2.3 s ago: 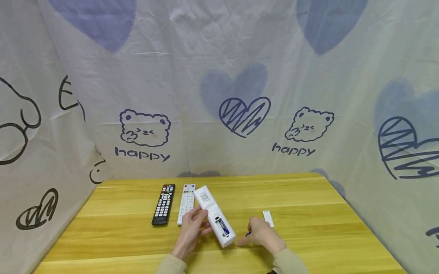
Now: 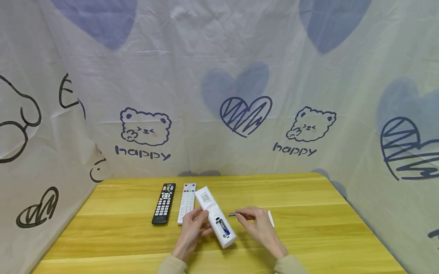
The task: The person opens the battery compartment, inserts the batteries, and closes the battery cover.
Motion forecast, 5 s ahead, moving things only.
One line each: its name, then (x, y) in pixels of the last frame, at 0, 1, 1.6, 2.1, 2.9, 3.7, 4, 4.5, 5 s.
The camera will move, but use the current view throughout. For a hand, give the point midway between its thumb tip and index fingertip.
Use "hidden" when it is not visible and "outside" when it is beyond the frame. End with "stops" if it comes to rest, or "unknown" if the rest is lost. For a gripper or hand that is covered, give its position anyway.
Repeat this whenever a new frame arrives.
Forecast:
white remote control: (215, 217) (215, 217) (216, 216) (216, 215) (215, 214) (212, 211) stops
blue battery: (234, 215) (223, 224) (223, 227) hidden hidden hidden hidden hidden hidden
right hand: (233, 210) (222, 217) (220, 219) stops

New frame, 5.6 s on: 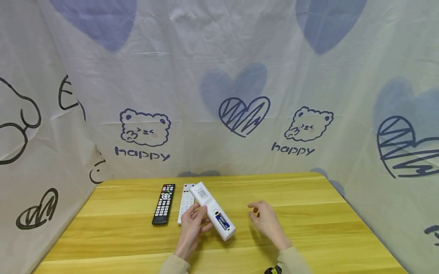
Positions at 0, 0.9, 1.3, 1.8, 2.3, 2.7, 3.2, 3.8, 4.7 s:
white battery cover: (267, 216) (265, 214) (266, 214) (265, 214) (260, 210) (252, 209) (243, 210) (235, 209) (229, 212)
right hand: (246, 206) (262, 209) (262, 209) (261, 209) (254, 205) (247, 204) (239, 206) (232, 204) (226, 207)

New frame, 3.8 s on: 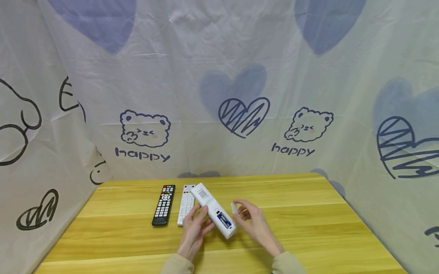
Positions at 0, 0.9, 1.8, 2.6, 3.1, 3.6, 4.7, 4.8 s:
white battery cover: (235, 210) (229, 213) (226, 218) (226, 221) stops
right hand: (231, 205) (226, 208) (223, 213) (223, 215) stops

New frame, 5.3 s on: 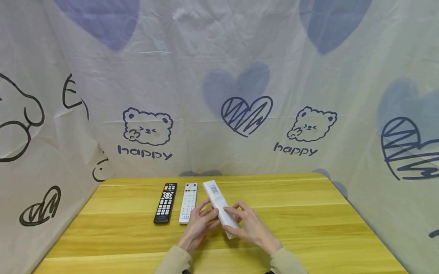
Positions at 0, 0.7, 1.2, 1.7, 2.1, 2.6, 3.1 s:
right hand: (222, 214) (224, 211) (228, 209) (231, 210) (233, 211) (234, 212) (237, 211)

